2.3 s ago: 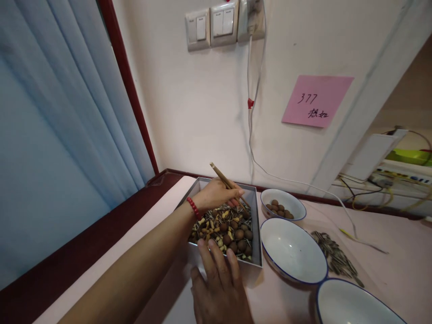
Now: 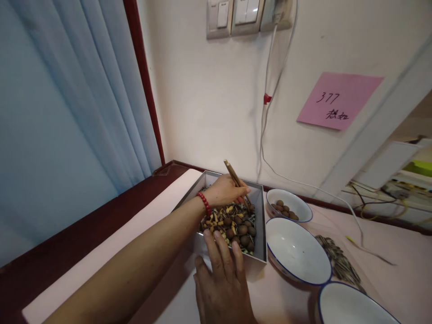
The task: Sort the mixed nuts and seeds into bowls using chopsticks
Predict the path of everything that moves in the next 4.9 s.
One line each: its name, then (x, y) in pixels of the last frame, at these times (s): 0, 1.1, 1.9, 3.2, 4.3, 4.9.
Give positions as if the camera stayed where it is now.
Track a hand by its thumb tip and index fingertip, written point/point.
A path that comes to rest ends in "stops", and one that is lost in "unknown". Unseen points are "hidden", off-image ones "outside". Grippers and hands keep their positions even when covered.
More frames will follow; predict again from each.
wooden chopsticks: (238, 183) (268, 163) (222, 190) (228, 200) (278, 160) (237, 192)
left hand: (251, 192)/(251, 195) (287, 168)/(285, 170) (246, 204)/(245, 205) (247, 210)/(246, 212) (300, 168)/(297, 171) (261, 207)/(256, 209)
right hand: (196, 271)/(196, 259) (193, 262)/(197, 259) (197, 266)/(198, 259) (197, 267)/(198, 259) (199, 257)/(199, 255) (199, 268)/(199, 257)

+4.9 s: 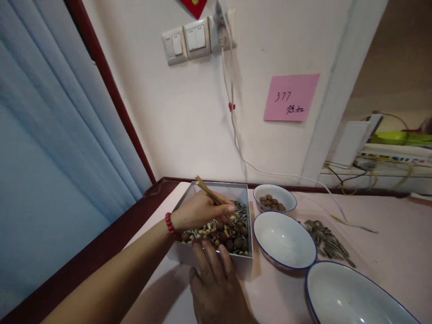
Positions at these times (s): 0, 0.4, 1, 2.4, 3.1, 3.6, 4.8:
wooden chopsticks: (216, 199) (224, 206) (216, 203) (172, 193) (175, 199) stops
left hand: (237, 209)/(237, 211) (241, 215)/(239, 218) (235, 211)/(234, 216) (199, 198)/(200, 199) (193, 206)/(194, 207) (194, 204)/(194, 207) (197, 204)/(194, 209)

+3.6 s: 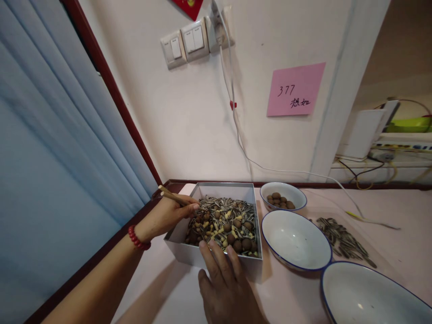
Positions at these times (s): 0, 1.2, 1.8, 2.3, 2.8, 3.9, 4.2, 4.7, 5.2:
wooden chopsticks: (181, 202) (181, 202) (177, 201) (183, 203) (183, 204) (253, 156) (251, 167) (197, 201) (201, 209)
round brown nut: hidden hidden (207, 217) (209, 217) (208, 217) (272, 175) hidden hidden hidden
left hand: (200, 205)/(200, 208) (203, 205)/(201, 210) (199, 204)/(199, 209) (204, 206)/(203, 211) (203, 206)/(203, 212) (274, 163)/(274, 168) (275, 171)/(273, 174) (223, 208)/(222, 208) (220, 215)/(221, 216)
right hand: (202, 278)/(202, 273) (203, 278)/(202, 273) (202, 278)/(202, 272) (202, 277)/(203, 273) (203, 278)/(202, 273) (200, 272)/(200, 266) (199, 270)/(199, 263) (203, 278)/(202, 269) (203, 278)/(202, 269)

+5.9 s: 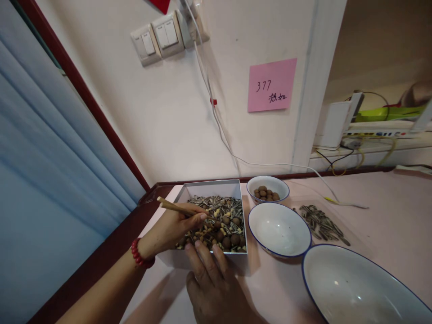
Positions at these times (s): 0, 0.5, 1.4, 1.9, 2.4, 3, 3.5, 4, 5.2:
wooden chopsticks: (186, 212) (185, 212) (183, 213) (182, 213) (179, 212) (208, 166) (220, 171) (199, 205) (195, 208)
round brown nut: (217, 226) (217, 226) (217, 226) (215, 225) (213, 224) (245, 181) hidden hidden hidden
left hand: (206, 215)/(207, 216) (206, 214)/(207, 216) (205, 215)/(206, 214) (203, 214)/(204, 214) (202, 213)/(203, 216) (239, 170)/(240, 176) (246, 173)/(244, 173) (219, 209)/(220, 210) (214, 208)/(215, 212)
right hand: (189, 285)/(190, 275) (190, 284)/(190, 274) (189, 285)/(190, 274) (190, 284)/(191, 276) (190, 283)/(190, 276) (188, 278)/(190, 271) (186, 276)/(187, 264) (191, 281)/(190, 273) (190, 282)/(190, 274)

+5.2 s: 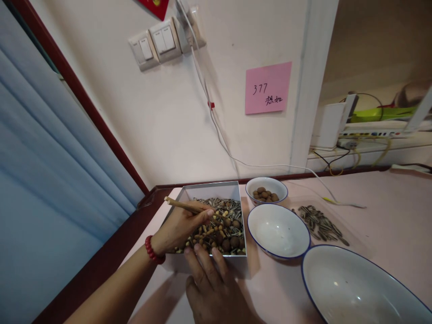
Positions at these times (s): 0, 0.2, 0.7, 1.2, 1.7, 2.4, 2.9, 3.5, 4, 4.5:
wooden chopsticks: (194, 211) (194, 211) (195, 211) (193, 211) (180, 197) (220, 169) (174, 201) (176, 205) (175, 206) (171, 205)
round brown nut: hidden hidden (220, 222) (220, 222) (223, 205) hidden hidden hidden hidden hidden
left hand: (213, 211)/(214, 214) (214, 212)/(215, 214) (215, 213)/(217, 213) (215, 212)/(216, 213) (204, 197)/(205, 200) (243, 169)/(241, 171) (196, 202)/(198, 203) (197, 206)/(200, 207) (196, 207)/(197, 207) (194, 206)/(195, 209)
right hand: (190, 286)/(190, 279) (190, 287)/(190, 279) (189, 287)/(189, 279) (189, 287)/(189, 278) (189, 286)/(190, 279) (186, 278)/(187, 269) (188, 282)/(191, 279) stops

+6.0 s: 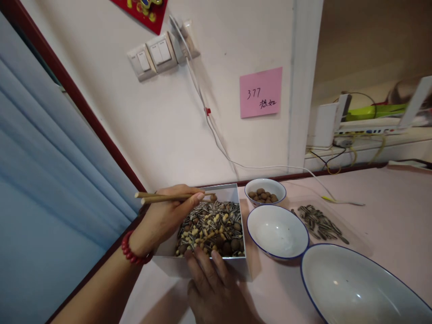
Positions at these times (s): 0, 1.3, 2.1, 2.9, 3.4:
wooden chopsticks: (175, 197) (158, 220) (168, 221) (185, 222) (186, 224)
left hand: (203, 194)/(206, 195) (177, 216)/(180, 218) (187, 219)/(191, 219) (203, 223)/(207, 221) (205, 224)/(209, 222)

